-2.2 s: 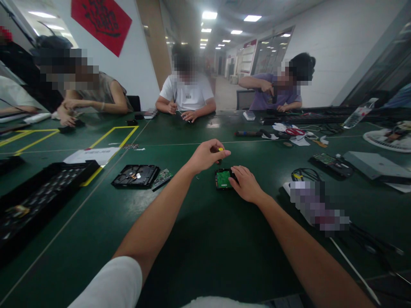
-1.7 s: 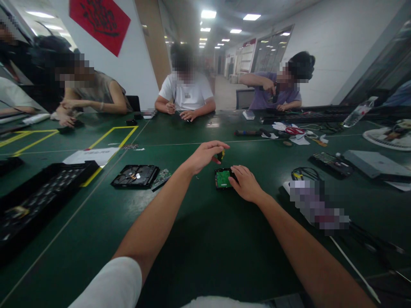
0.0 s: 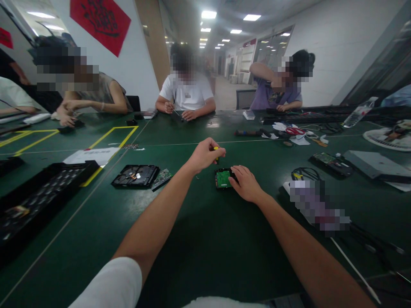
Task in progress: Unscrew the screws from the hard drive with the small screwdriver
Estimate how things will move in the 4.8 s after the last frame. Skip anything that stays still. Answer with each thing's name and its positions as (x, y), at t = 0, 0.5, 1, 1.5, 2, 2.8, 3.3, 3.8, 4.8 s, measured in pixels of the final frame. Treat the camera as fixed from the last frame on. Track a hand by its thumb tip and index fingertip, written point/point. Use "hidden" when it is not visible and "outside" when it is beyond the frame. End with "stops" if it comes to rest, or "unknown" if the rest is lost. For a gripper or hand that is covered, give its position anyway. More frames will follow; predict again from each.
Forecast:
left hand: (227, 149)/(220, 149) (222, 145)/(226, 150) (223, 144)/(223, 150) (230, 148)/(225, 151) (226, 145)/(230, 151) (228, 147)/(227, 149) stops

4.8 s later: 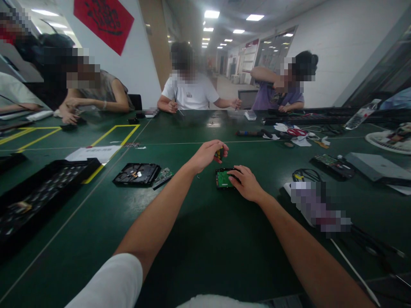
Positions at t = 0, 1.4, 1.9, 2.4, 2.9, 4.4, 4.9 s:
left hand: (224, 143)/(227, 150) (228, 147)/(227, 149) (231, 149)/(226, 151) (227, 143)/(229, 149) (230, 149)/(226, 153) stops

